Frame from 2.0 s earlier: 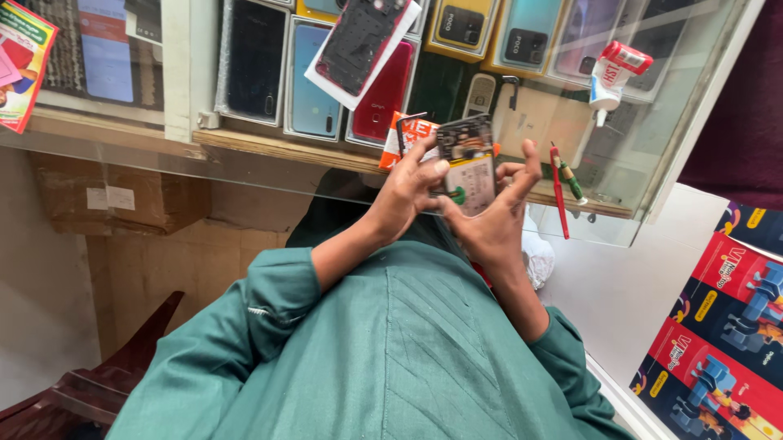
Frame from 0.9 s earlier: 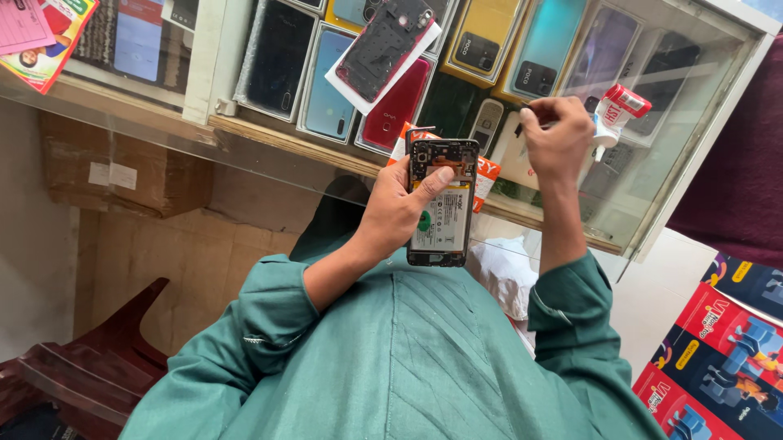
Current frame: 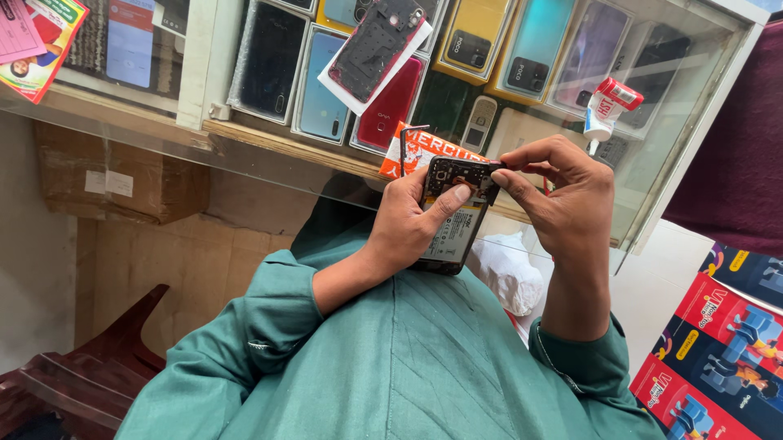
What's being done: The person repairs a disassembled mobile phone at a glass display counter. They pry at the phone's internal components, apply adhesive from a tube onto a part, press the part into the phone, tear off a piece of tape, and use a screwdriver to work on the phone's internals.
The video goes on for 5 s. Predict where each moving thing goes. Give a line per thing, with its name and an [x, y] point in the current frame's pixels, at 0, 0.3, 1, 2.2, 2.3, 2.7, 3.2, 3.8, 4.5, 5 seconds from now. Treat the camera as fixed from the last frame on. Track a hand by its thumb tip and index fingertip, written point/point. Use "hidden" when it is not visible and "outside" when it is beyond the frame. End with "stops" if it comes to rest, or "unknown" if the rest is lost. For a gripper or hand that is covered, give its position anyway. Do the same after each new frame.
opened smartphone with exposed battery: [451, 215] [453, 217] [452, 222] [447, 220] [448, 220] [449, 222] [446, 214] [461, 184] [466, 169] [469, 172]
left hand: [464, 192]/[471, 179] [463, 189]/[472, 181] [456, 181]/[473, 186] [442, 170]/[465, 177] [442, 169]/[465, 176] [444, 169]/[468, 178] [451, 173]/[463, 173] [434, 165]/[460, 163] [407, 208]/[419, 207] [403, 202]/[413, 202]
right hand: [495, 173]/[506, 157] [498, 171]/[504, 162] [496, 175]/[500, 166] [482, 189]/[486, 156] [482, 191]/[485, 156] [487, 193]/[487, 156] [512, 186]/[502, 145] [447, 228]/[489, 170] [456, 205]/[500, 154] [478, 227]/[532, 211]

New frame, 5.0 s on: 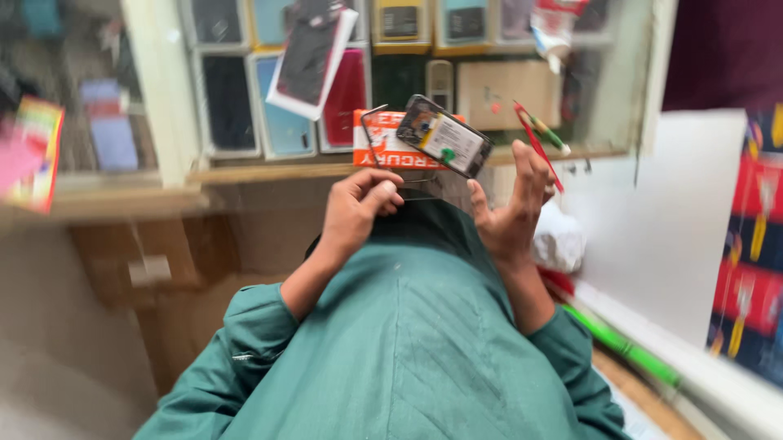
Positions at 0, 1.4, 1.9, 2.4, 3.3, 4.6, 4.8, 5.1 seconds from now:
roll of black tape: hidden hidden hidden outside [399, 391] [455, 216] [445, 213] [412, 212]
left hand: [389, 186]/[400, 184] outside outside outside [406, 388]/[401, 393] [450, 226]/[458, 224] [431, 221]/[435, 220] [415, 201]/[413, 217]

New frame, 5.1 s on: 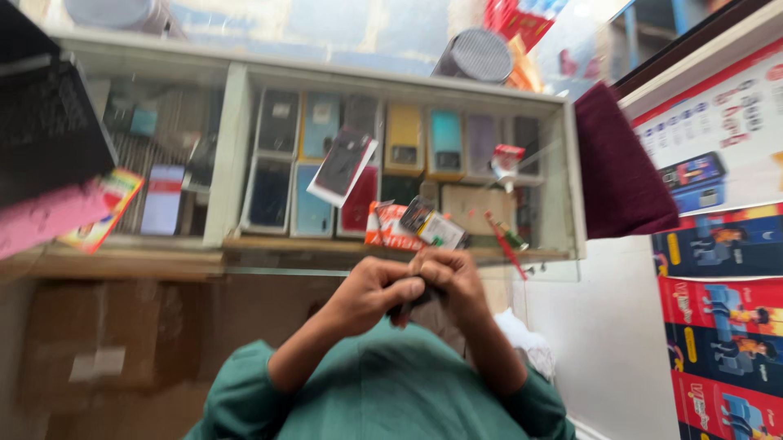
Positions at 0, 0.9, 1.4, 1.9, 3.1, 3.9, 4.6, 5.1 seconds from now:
roll of black tape: [414, 299] [372, 275] [376, 265] [376, 255] [362, 255] [368, 259] [373, 265] [387, 280]
left hand: [418, 286]/[415, 304] [388, 309]/[392, 294] [397, 309]/[394, 294] [397, 291]/[397, 268] [387, 286]/[377, 286] [388, 281]/[388, 268] [396, 289]/[391, 282] [403, 297]/[410, 282]
right hand: [430, 268]/[423, 277] [409, 287]/[412, 279] [421, 277]/[422, 273] [415, 267]/[423, 259] [401, 266]/[404, 260] [404, 262]/[407, 255] [410, 276]/[412, 268] [412, 287]/[422, 278]

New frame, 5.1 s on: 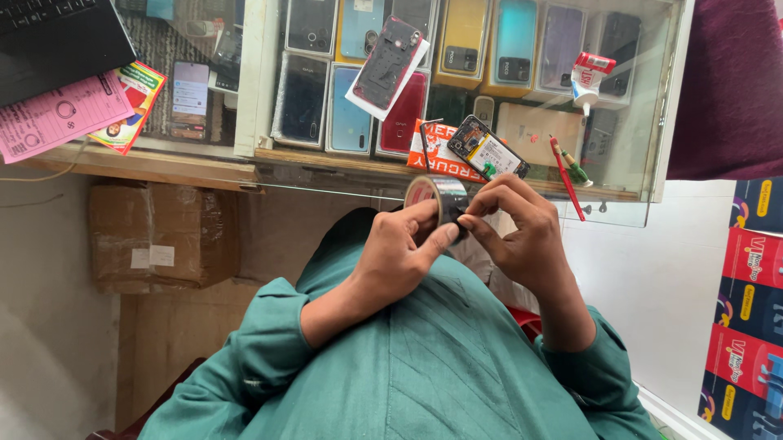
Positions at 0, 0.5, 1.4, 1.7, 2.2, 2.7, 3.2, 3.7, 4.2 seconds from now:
roll of black tape: [437, 210] [442, 242] [435, 266] [431, 267] [420, 258] [423, 258] [421, 253] [432, 258] [427, 250]
green and yellow handled screwdriver: [574, 167] [574, 167] [574, 167] [576, 167] [620, 198] [473, 251] [513, 255] [504, 227] [498, 205]
left hand: [454, 230]/[462, 215] [454, 238]/[450, 237] [443, 243]/[441, 229] [443, 241]/[434, 230] [438, 220]/[424, 213] [444, 219]/[427, 212] [440, 212]/[423, 205] [448, 221]/[434, 213] [433, 206]/[424, 205]
right hand: [464, 220]/[478, 211] [468, 225]/[477, 227] [487, 223]/[500, 215] [571, 167]/[584, 157] [605, 191]/[609, 179] [478, 265]/[477, 249] [511, 267]/[517, 252] [521, 265]/[518, 258] [485, 209]/[486, 199]

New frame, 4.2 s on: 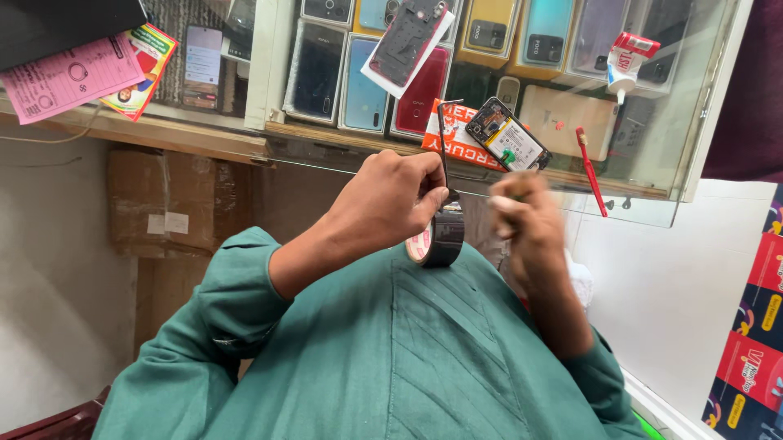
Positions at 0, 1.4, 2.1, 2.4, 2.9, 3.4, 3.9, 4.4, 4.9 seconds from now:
roll of black tape: [434, 237] [634, 147] stops
green and yellow handled screwdriver: [514, 196] [607, 173] [526, 177] [526, 176] [546, 182] [527, 203] [534, 206] [526, 203] [536, 221]
small piece of black tape: [449, 197] [472, 184] [482, 185] [489, 179] [499, 176] [492, 180] [496, 184] [494, 189] [493, 193]
left hand: [444, 193]/[435, 191] [459, 187]/[461, 184] [464, 180]/[452, 143] [489, 190]/[489, 170] [493, 173]/[495, 162] [492, 171]/[494, 158] [491, 176]/[502, 163] [493, 197]/[514, 175] [493, 187]/[500, 175]
right hand: [500, 199]/[502, 188] [581, 164]/[576, 166] [490, 181]/[496, 180] [493, 179]/[498, 178] [520, 177]/[530, 160] [521, 210]/[527, 185] [522, 212]/[528, 187] [538, 215]/[539, 206] [536, 233]/[538, 211]

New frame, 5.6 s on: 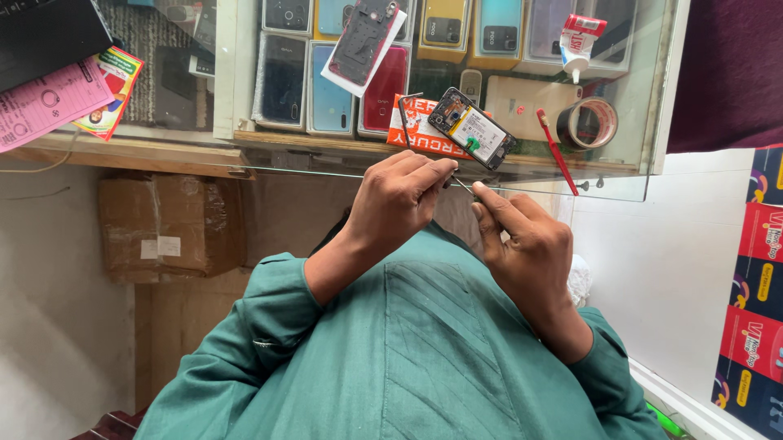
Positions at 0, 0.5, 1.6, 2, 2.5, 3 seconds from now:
green and yellow handled screwdriver: [475, 194] [475, 192] [520, 175] [526, 167] [527, 167] [511, 171]
small piece of black tape: [448, 182] hidden [473, 167] [479, 153] [481, 165] [470, 175]
left hand: [443, 180]/[452, 164] [441, 183]/[453, 164] [449, 169]/[470, 154] [459, 178]/[473, 142] [464, 169]/[464, 144] [460, 167]/[465, 167]
right hand: [476, 208]/[478, 184] [476, 206]/[477, 183] [485, 173]/[486, 168] [491, 162]/[494, 155] [490, 170]/[494, 168] [479, 179]/[485, 176]

